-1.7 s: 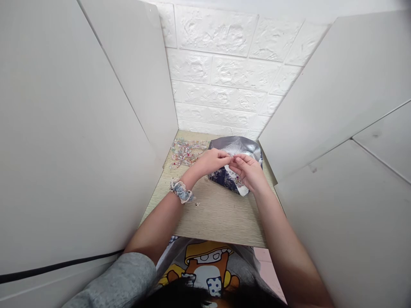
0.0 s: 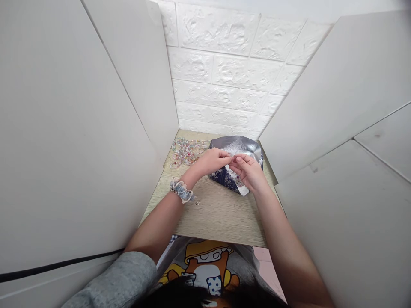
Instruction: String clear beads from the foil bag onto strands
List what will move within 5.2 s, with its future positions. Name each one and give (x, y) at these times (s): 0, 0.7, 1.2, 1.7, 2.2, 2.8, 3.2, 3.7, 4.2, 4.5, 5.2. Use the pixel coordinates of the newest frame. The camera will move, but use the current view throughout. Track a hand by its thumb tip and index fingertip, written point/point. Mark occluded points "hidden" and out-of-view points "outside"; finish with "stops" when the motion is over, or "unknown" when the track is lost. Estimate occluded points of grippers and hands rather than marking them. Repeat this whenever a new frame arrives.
thin clear bead strand: (232, 157) (233, 157) (234, 157) (233, 158) (234, 157) (234, 162) (235, 169) (233, 165) (231, 161) (230, 157) (230, 154)
left hand: (231, 160)/(222, 165) (230, 159)/(222, 165) (231, 159)/(221, 165) (232, 161)/(224, 168) (236, 162)/(238, 166) (237, 163)/(235, 167) (237, 171)/(232, 177) unknown
right hand: (236, 157)/(236, 158) (237, 157)/(236, 157) (236, 157)/(236, 158) (234, 160)/(234, 159) (234, 161)/(232, 162) (242, 154)/(240, 151) (235, 164)/(236, 157) (244, 165)/(239, 165) (236, 169)/(232, 169) (235, 169)/(231, 168) (233, 168)/(229, 169)

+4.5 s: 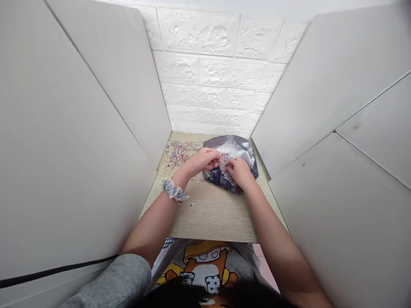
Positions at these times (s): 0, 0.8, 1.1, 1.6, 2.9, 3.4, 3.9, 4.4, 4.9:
left hand: (221, 158)/(220, 164) (220, 154)/(222, 161) (219, 156)/(221, 162) (227, 159)/(223, 166) (230, 155)/(226, 168) (230, 154)/(228, 166) (229, 154)/(227, 167) (229, 155)/(225, 167) (227, 154)/(224, 166)
right hand: (228, 168)/(225, 167) (226, 167)/(223, 168) (227, 159)/(226, 161) (231, 155)/(229, 155) (230, 155)/(229, 153) stops

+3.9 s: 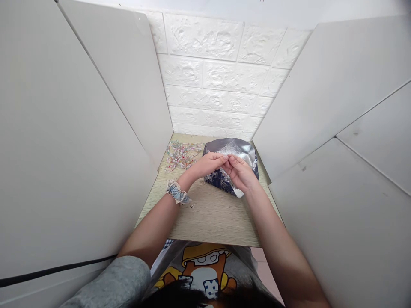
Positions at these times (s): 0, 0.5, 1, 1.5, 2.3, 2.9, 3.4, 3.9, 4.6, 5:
left hand: (230, 157)/(228, 169) (231, 158)/(226, 170) (229, 157)/(225, 168) (226, 162)/(225, 169) (224, 162)/(223, 170) (225, 163)/(221, 170) (229, 159)/(220, 169) (227, 158)/(221, 168) (228, 160)/(223, 168) (228, 160)/(218, 169)

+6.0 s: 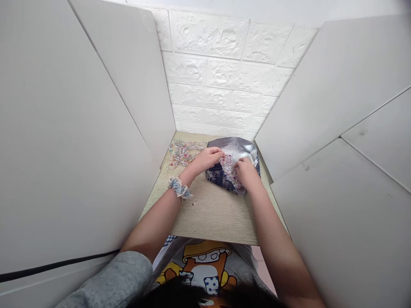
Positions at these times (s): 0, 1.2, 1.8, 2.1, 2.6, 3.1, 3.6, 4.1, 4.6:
left hand: (225, 154)/(224, 159) (230, 160)/(227, 166) (228, 161)/(219, 168) (229, 160)/(220, 169) (230, 160)/(229, 167) (227, 155)/(225, 161) (228, 156)/(226, 162) (228, 160)/(221, 167) (228, 159)/(226, 166)
right hand: (238, 168)/(234, 170) (231, 159)/(232, 158) (228, 161)/(230, 160) (227, 163)/(229, 161) (233, 159)/(231, 159) (235, 167)/(232, 168) (234, 167)/(232, 167) (235, 167)/(232, 169) (232, 158)/(230, 158)

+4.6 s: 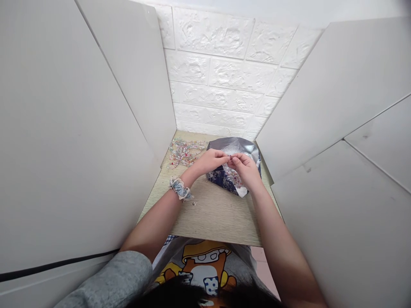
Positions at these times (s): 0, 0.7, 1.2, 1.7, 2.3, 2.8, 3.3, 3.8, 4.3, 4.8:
left hand: (230, 159)/(228, 166) (230, 159)/(227, 167) (229, 160)/(221, 166) (228, 160)/(221, 166) stops

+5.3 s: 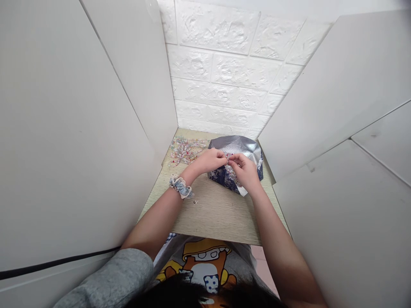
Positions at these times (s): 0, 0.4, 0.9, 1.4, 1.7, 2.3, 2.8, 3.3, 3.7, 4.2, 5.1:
left hand: (226, 162)/(219, 165) (225, 162)/(218, 165) (225, 161)/(218, 165) (224, 161)/(218, 165) (225, 162)/(218, 165) (225, 161)/(217, 165) (225, 162)/(220, 166) (228, 161)/(218, 166) (230, 160)/(221, 167) (233, 156)/(230, 165) (230, 153)/(229, 158)

